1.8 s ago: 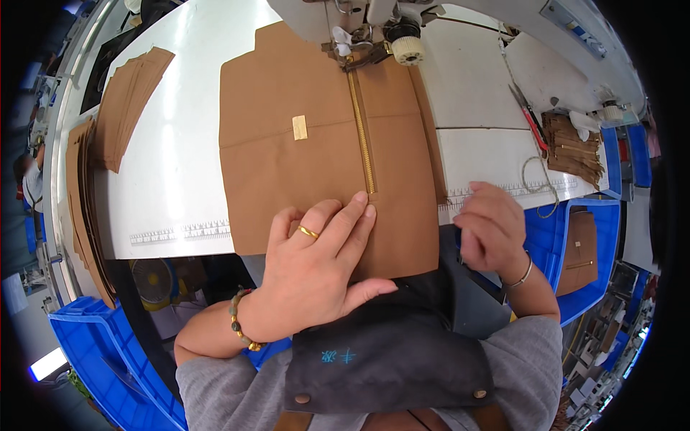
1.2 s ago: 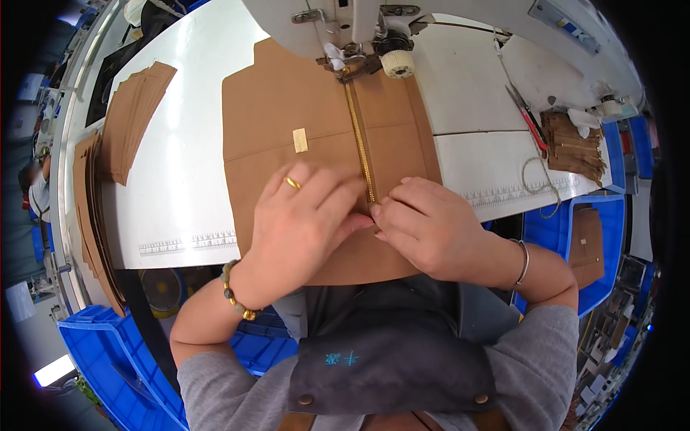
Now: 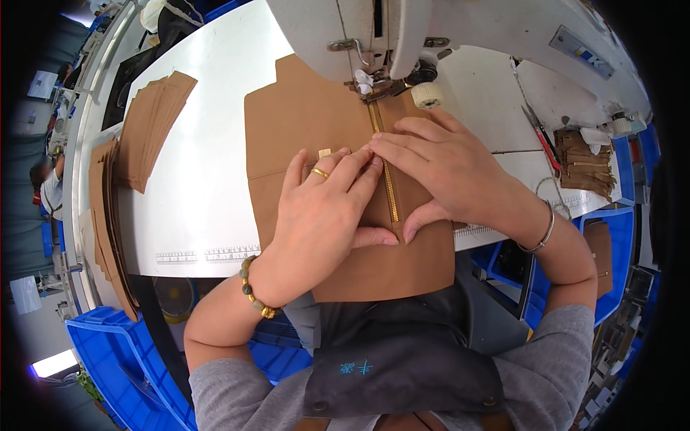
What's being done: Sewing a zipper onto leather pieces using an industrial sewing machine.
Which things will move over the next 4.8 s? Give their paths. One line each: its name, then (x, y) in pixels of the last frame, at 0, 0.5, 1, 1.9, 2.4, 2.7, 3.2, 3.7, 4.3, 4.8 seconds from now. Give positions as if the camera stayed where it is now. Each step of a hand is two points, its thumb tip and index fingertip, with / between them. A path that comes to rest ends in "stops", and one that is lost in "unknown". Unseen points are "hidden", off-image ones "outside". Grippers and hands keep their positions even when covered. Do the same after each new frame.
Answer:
brown leather panel with gold zipper: (350, 178) (347, 146) (347, 126) (345, 108) (345, 109) (346, 110) (338, 98) (336, 93) (334, 90) (331, 88)
left hand: (388, 239)/(373, 160) (379, 199)/(367, 122) (376, 185)/(361, 123) (373, 166)/(365, 128) (375, 189)/(367, 146) (380, 197)/(370, 146) (379, 175)/(366, 123) (377, 168)/(368, 119) (375, 158)/(363, 112) (375, 154)/(363, 108)
right hand: (408, 231)/(380, 145) (405, 211)/(391, 144) (402, 204)/(392, 147) (397, 181)/(389, 134) (396, 182)/(388, 140) (395, 182)/(388, 141) (393, 168)/(387, 125) (414, 118)/(401, 107) (392, 156)/(383, 118) (393, 155)/(385, 118)

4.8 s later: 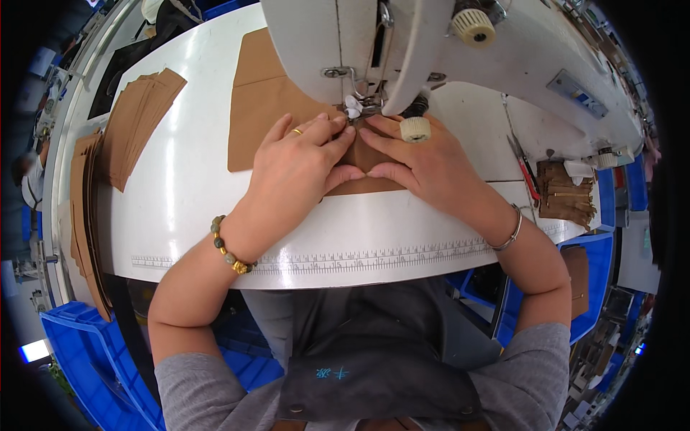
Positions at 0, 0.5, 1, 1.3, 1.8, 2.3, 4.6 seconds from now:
brown leather panel with gold zipper: (319, 105) (315, 103) (313, 98) (314, 97) (314, 97) (315, 97) (423, 127)
left hand: (356, 175)/(349, 128) (359, 177)/(349, 129) (364, 173)/(354, 129) (365, 173)/(355, 130) (365, 172)/(355, 131) (363, 171)/(352, 130) (381, 179)/(382, 137)

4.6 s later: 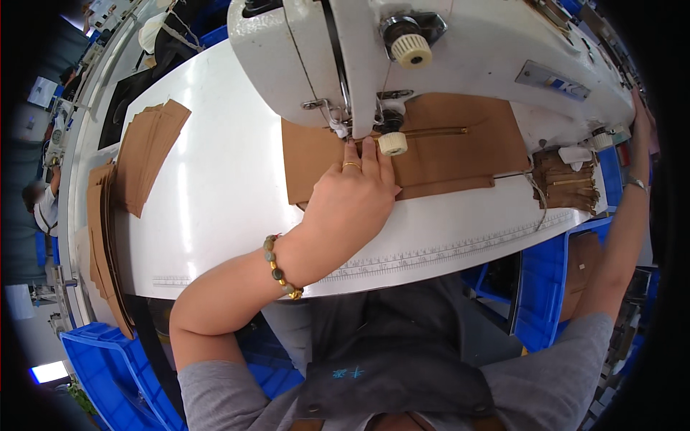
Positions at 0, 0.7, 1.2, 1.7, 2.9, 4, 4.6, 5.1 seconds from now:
brown leather panel with gold zipper: (415, 135) (430, 143) (427, 154) (387, 139) (381, 131) stops
left hand: (380, 189)/(377, 149) (373, 172)/(392, 139) (358, 200)/(383, 164) (337, 185)/(353, 153) (326, 179)/(345, 148) (336, 179)/(348, 150) (341, 175)/(350, 148) (341, 176)/(351, 148)

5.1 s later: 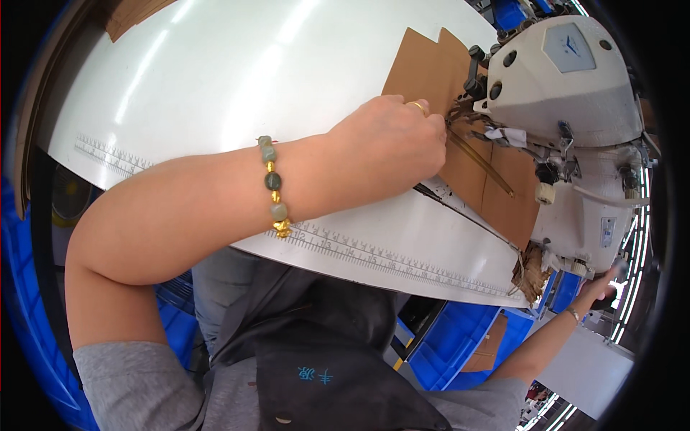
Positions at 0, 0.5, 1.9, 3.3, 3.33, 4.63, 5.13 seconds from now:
brown leather panel with gold zipper: (474, 149) (476, 147) (484, 165) (412, 221) (412, 221) (428, 227) (428, 226)
left hand: (401, 150)/(427, 133) (412, 161)/(429, 133) (409, 154)/(417, 124) (392, 144)/(413, 112) (391, 147)/(414, 116) (391, 199)/(418, 136) (389, 210)/(426, 144)
right hand: (612, 265)/(607, 256) (601, 276)/(604, 269) (432, 169)/(444, 145) (411, 197)/(436, 163) (410, 197)/(439, 160) (402, 219)/(444, 154) (401, 220)/(443, 151)

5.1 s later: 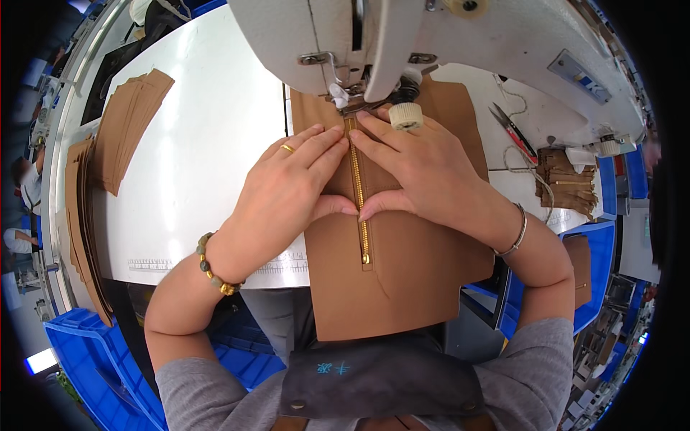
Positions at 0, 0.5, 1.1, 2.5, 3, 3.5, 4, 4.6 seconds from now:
brown leather panel with gold zipper: (390, 205) (392, 198) (394, 187) (411, 184) (414, 180) (397, 197) (392, 198) (390, 197)
left hand: (347, 210)/(341, 139) (345, 206)/(340, 137) (307, 250)/(303, 239) (361, 275)/(354, 261) (356, 281)/(354, 261) (348, 301)/(357, 271) (294, 248)/(303, 229) (353, 262)/(346, 186)
right hand: (366, 212)/(361, 133) (371, 255)/(359, 184) (420, 290)/(397, 257) (446, 241)/(445, 205) (444, 201)/(436, 167) (412, 260)/(399, 234) (369, 293)/(359, 258) (372, 252)/(367, 192)

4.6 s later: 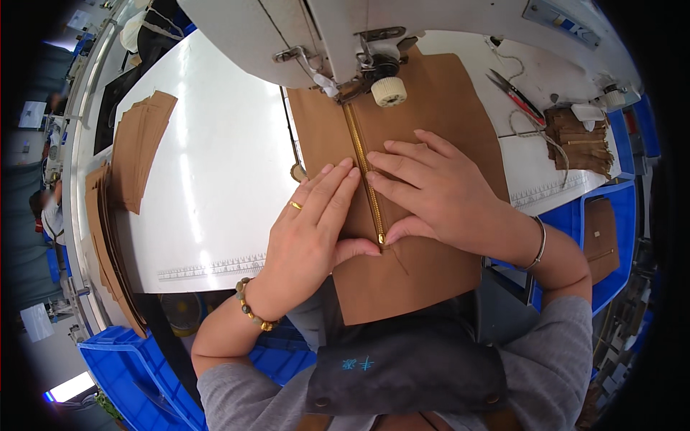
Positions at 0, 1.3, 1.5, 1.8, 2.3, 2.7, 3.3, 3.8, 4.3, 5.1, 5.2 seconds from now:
brown leather panel with gold zipper: (399, 178) (392, 134) (390, 133) (391, 133) (391, 133) (386, 114) (382, 107) (372, 105) (374, 94) (382, 106) (382, 107)
left hand: (372, 247)/(354, 172) (358, 183)/(339, 115) (360, 181)/(338, 117) (357, 207)/(340, 151) (366, 213)/(352, 155) (361, 184)/(346, 130) (307, 148)/(324, 125) (291, 162)/(287, 157) (330, 155)/(330, 138) (312, 173)/(311, 170) (301, 158)/(299, 147)
right hand: (390, 235)/(376, 176) (372, 171)/(360, 122) (372, 169)/(362, 122) (380, 197)/(369, 154) (382, 196)/(373, 158) (373, 166)/(367, 136) (380, 218)/(363, 181) (390, 172)/(383, 147) (401, 141)/(400, 133) (374, 164)/(359, 136) (372, 167)/(359, 138)

